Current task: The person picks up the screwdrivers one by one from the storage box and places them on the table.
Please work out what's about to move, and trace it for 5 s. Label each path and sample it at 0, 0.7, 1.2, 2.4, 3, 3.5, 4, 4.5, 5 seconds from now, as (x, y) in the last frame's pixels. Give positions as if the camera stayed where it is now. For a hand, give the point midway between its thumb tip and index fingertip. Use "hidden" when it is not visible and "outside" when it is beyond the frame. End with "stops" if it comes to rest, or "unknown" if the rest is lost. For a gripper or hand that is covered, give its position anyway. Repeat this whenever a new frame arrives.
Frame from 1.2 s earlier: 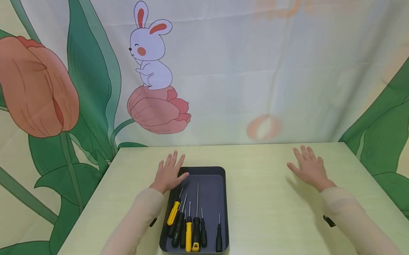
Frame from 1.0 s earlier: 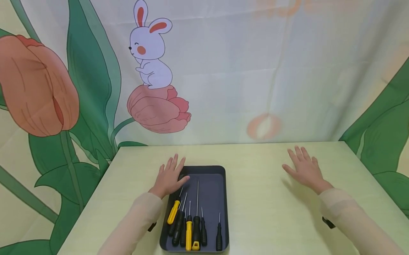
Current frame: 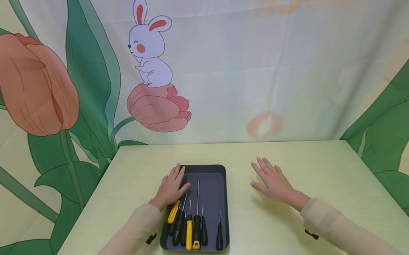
left hand: (185, 170) (177, 170) (172, 175) (172, 183) stops
right hand: (242, 168) (228, 180) (219, 191) (210, 202) (207, 202) (203, 211) (202, 216) stops

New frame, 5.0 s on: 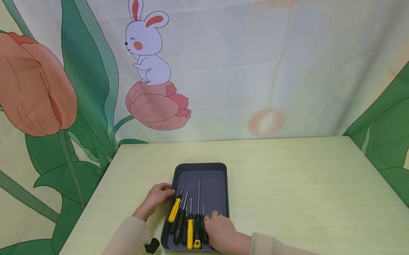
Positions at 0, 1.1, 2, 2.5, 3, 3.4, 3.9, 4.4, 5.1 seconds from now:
small black screwdriver: (220, 231) hidden (218, 207) (224, 192) (232, 186) (236, 185) (241, 186) (243, 188) (245, 190)
right hand: (205, 217) (205, 213) (207, 193) (213, 182) (224, 174) (229, 172) (233, 174) (235, 175) (236, 176)

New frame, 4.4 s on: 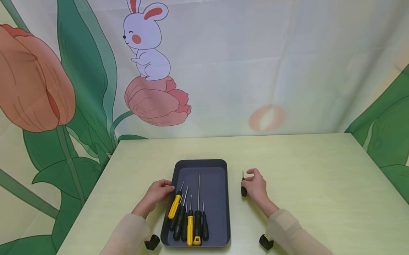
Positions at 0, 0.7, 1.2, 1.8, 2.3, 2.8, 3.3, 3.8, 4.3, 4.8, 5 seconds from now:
right hand: (236, 172) (236, 173) (236, 172) (235, 175) (235, 175) (234, 175) (234, 175) (230, 171) (221, 173) (208, 183) (204, 187)

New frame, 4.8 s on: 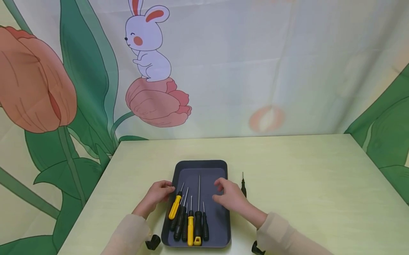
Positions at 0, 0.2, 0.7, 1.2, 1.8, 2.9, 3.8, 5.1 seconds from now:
small black screwdriver: (205, 224) (205, 224) (205, 224) (205, 223) (205, 222) (206, 222) (204, 215) (225, 189)
right hand: (208, 184) (205, 188) (199, 198) (197, 205) (197, 206) (197, 205) (198, 197) (217, 176)

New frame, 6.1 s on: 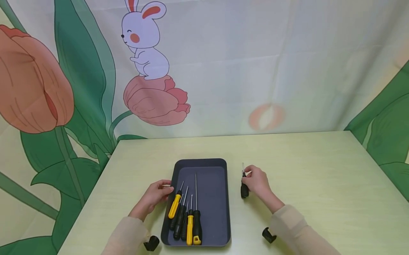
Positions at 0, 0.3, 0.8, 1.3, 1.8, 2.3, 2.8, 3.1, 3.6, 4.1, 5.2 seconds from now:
right hand: (236, 170) (239, 171) (241, 172) (241, 173) (241, 173) (241, 173) (243, 170) (239, 168) (225, 175) (211, 186) (193, 208)

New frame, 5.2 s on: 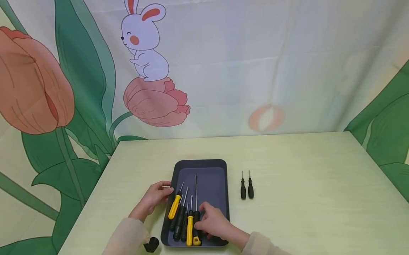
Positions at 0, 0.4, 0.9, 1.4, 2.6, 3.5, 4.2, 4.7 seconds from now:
long black screwdriver with yellow end: (197, 215) (196, 215) (196, 215) (196, 215) (195, 215) (197, 204) (208, 195) (218, 188)
right hand: (193, 209) (192, 210) (191, 210) (190, 210) (191, 209) (193, 200) (204, 191) (213, 185)

